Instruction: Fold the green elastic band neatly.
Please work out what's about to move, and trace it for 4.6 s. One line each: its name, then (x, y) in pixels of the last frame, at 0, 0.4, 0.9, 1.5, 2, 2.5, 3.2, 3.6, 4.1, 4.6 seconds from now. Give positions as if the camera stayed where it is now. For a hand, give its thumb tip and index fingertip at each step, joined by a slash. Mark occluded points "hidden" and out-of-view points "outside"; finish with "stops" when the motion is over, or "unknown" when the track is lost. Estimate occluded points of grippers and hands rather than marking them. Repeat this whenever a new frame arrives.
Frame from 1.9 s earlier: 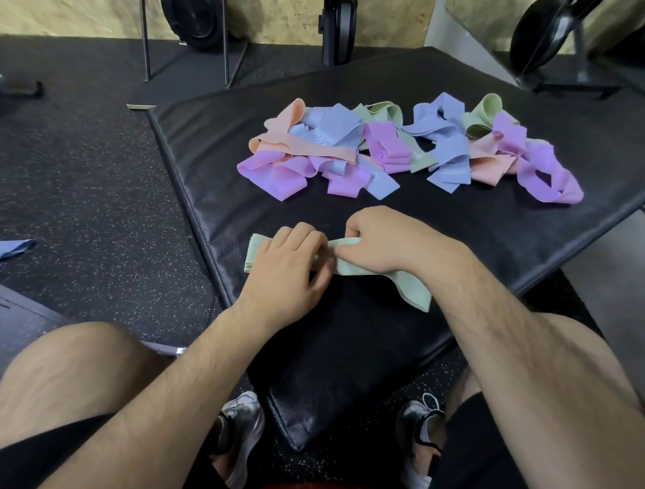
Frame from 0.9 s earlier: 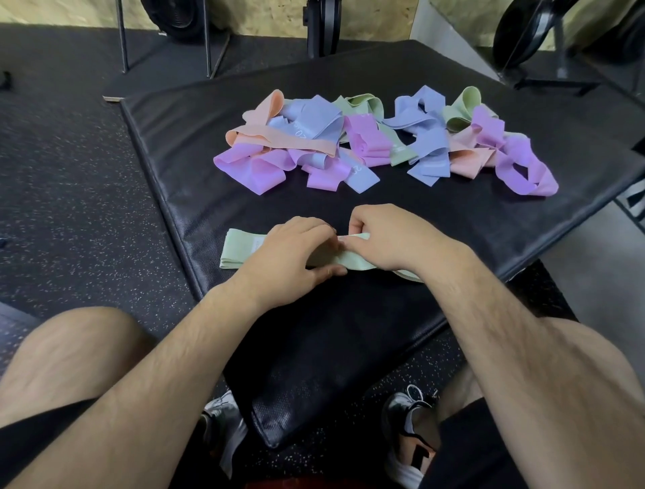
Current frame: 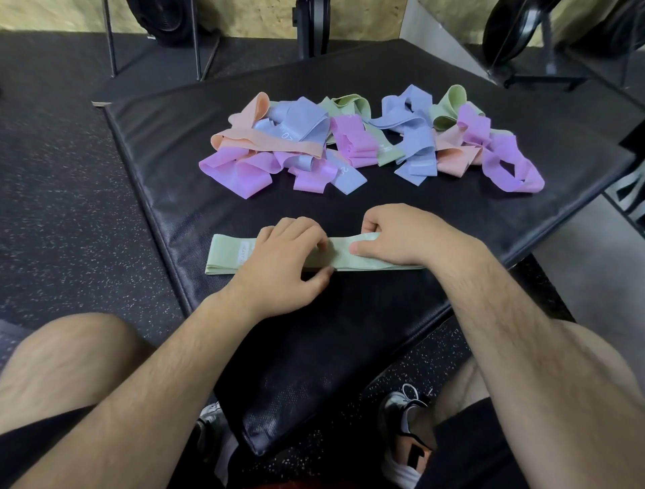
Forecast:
green elastic band: (333, 253) (290, 253) (312, 253) (304, 254) (304, 253) (303, 252) (319, 260) stops
green elastic band: (385, 149) (385, 149) (385, 149) (385, 149) (385, 149) (385, 149) (385, 149) (384, 144) (401, 150) (410, 100)
left hand: (331, 268)/(323, 251) (360, 256)/(351, 250) (355, 260)/(364, 249) (389, 259)/(387, 256) (389, 261)/(392, 253) (391, 262)/(395, 254) (393, 163)/(393, 158) (386, 162)/(385, 169) (407, 144)/(412, 143) (447, 83)/(450, 89)
right hand: (350, 245)/(367, 240) (360, 242)/(368, 242) (392, 239)/(400, 236) (402, 244)/(401, 238) (407, 247)/(411, 246) (416, 248)/(407, 244) (416, 171)/(408, 159) (419, 167)/(409, 159) (418, 148)/(415, 153) (432, 144)/(422, 107)

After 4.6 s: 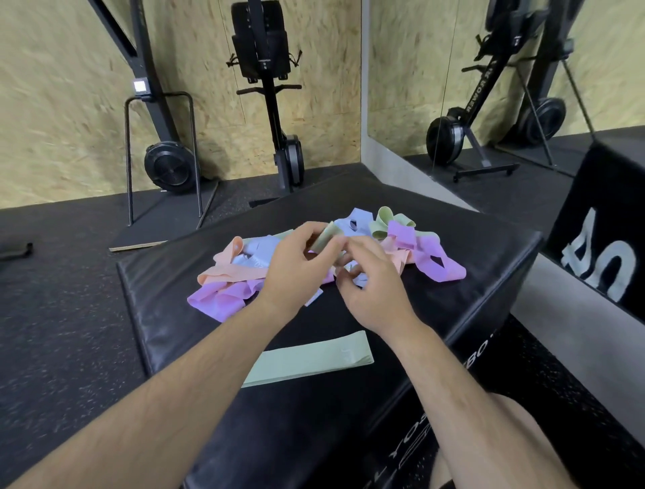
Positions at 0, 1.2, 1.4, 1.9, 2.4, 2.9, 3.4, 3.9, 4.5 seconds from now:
green elastic band: (326, 240) (321, 380) (306, 381) (293, 380) (292, 384) (299, 381) (310, 372) (306, 378) (296, 358)
left hand: (335, 236)/(339, 238) (225, 352)/(226, 349) (208, 349)/(210, 343) (202, 353)/(201, 349) (199, 360)/(205, 354) (200, 362)/(205, 362) (200, 362)/(205, 361) (224, 371)/(229, 366) (223, 375)/(234, 366)
right hand: (340, 270)/(325, 250) (233, 354)/(244, 360) (214, 354)/(230, 355) (210, 359)/(220, 359) (210, 361)/(218, 363) (224, 366)/(239, 360) (226, 363)/(248, 355) (234, 360)/(249, 356) (253, 357)/(281, 351)

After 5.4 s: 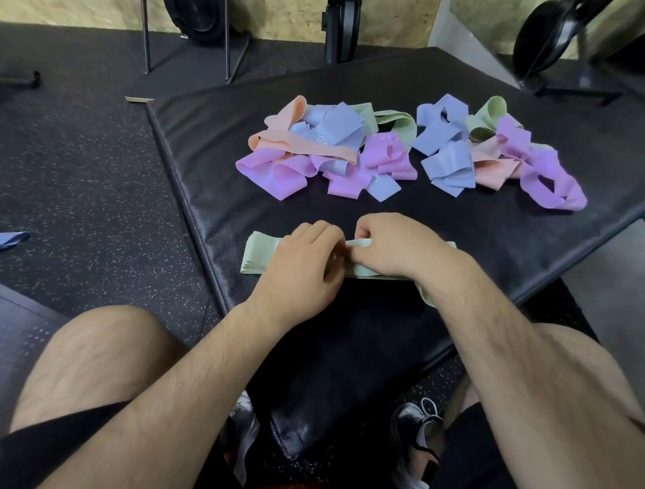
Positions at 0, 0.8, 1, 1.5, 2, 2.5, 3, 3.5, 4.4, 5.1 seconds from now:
green elastic band: (361, 260) (362, 261) (376, 263) (370, 262) (361, 262) (329, 258) (330, 260) (330, 257) (341, 265) (341, 265)
left hand: (335, 260)/(337, 252) (337, 261)/(345, 255) (370, 276)/(373, 262) (392, 278)/(381, 263) (395, 279)/(382, 263) (427, 283)/(410, 264) (430, 281)/(414, 264) (428, 285)/(415, 265) (423, 238)/(415, 226) (412, 154)/(413, 138)
right hand: (343, 248)/(362, 249) (372, 252)/(397, 254) (375, 248)/(397, 252) (394, 258)/(411, 256) (410, 255)/(425, 252) (422, 257)/(428, 251) (446, 255)/(447, 245) (438, 285)/(433, 255) (432, 239)/(424, 227) (427, 153)/(418, 133)

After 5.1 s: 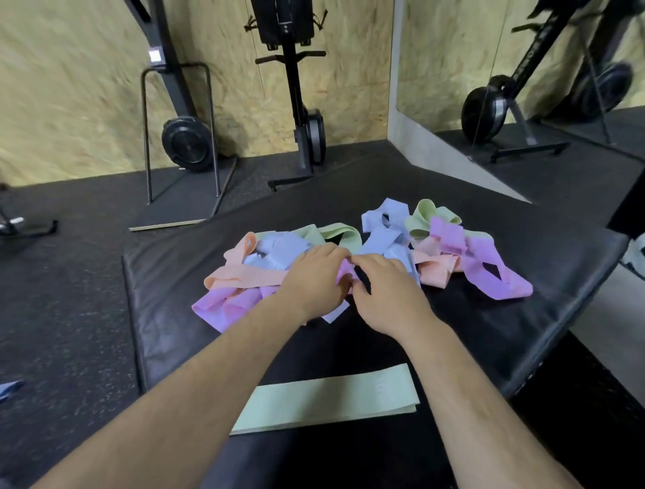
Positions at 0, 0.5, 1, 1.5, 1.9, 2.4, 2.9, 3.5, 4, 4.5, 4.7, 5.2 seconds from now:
green elastic band: (343, 234) (353, 240) (362, 220) (349, 221) (313, 432) (306, 460) (289, 449) (247, 486) (292, 438) (290, 433) (290, 438) (297, 426)
left hand: (347, 275)/(347, 258) (347, 239)/(343, 250) (341, 216)/(358, 211) (318, 217)/(337, 210) (237, 353)/(246, 340) (227, 415)/(234, 398) (204, 401)/(215, 381) (194, 412)/(182, 402) (192, 417)/(191, 379) (201, 434)/(199, 378) (196, 413)/(202, 386) (199, 416)/(205, 404)
right hand: (356, 277)/(347, 258) (365, 266)/(366, 246) (352, 252)/(355, 232) (330, 252)/(346, 237) (285, 356)/(264, 357) (277, 414)/(266, 418) (266, 407)/(247, 412) (202, 419)/(211, 433) (218, 384)/(222, 392) (210, 400)/(220, 401) (205, 400)/(221, 401) (217, 406)/(236, 400)

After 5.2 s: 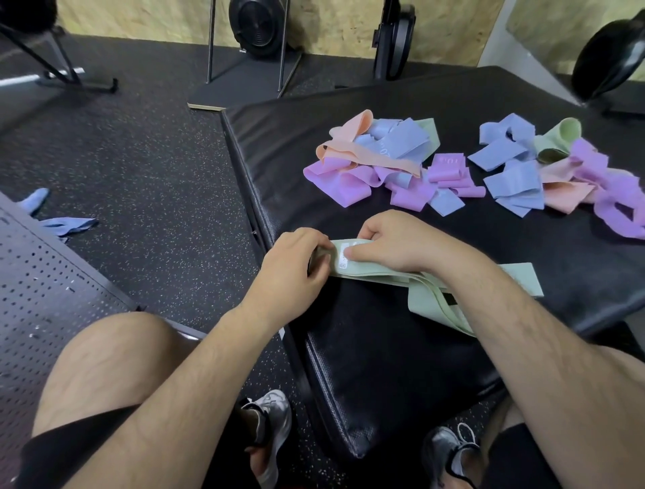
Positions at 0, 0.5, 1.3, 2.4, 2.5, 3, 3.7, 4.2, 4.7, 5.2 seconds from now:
green elastic band: (421, 285) (435, 284) (438, 289) (426, 278) (426, 277) (427, 271) (426, 270) (450, 275) (422, 271) (406, 268)
left hand: (323, 258)/(330, 250) (322, 259)/(339, 252) (360, 266)/(361, 264) (394, 268)/(390, 263) (401, 272)/(397, 266) (406, 271)/(400, 261) (404, 276)/(400, 264) (474, 286)/(453, 274) (478, 288)/(459, 272) (483, 302)/(463, 268)
right hand: (345, 252)/(360, 253) (366, 255)/(387, 253) (378, 260)/(392, 258) (399, 258)/(417, 259) (402, 257)/(417, 259) (424, 256)/(447, 262) (450, 270)/(464, 269) (467, 265)/(485, 269) (501, 268)/(511, 266) (505, 281)/(501, 252)

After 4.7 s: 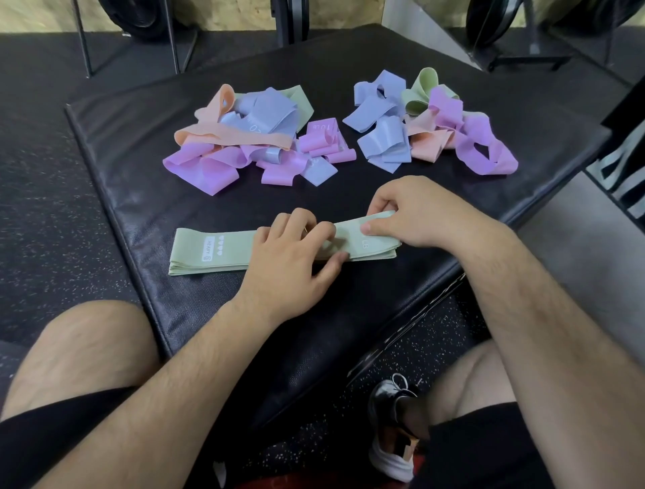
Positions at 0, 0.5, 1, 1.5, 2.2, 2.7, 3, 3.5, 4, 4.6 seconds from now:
green elastic band: (292, 246) (275, 246) (272, 245) (290, 249) stops
green elastic band: (300, 102) (300, 102) (300, 102) (300, 102) (300, 102) (304, 101) (322, 104) (342, 53) (378, 13) (363, 129)
left hand: (342, 251)/(327, 239) (350, 264)/(330, 234) (356, 261)/(347, 237) (359, 247)/(349, 232) (333, 133)/(327, 122) (300, 106)/(307, 87) (313, 84)/(326, 85) (345, 24)/(369, 14) outside unknown
right hand: (363, 226)/(371, 223) (367, 239)/(363, 211) (374, 261)/(364, 228) (368, 241)/(358, 218) (358, 136)/(336, 113) (351, 117)/(338, 93) (365, 111)/(354, 88) (360, 77)/(367, 23) outside outside

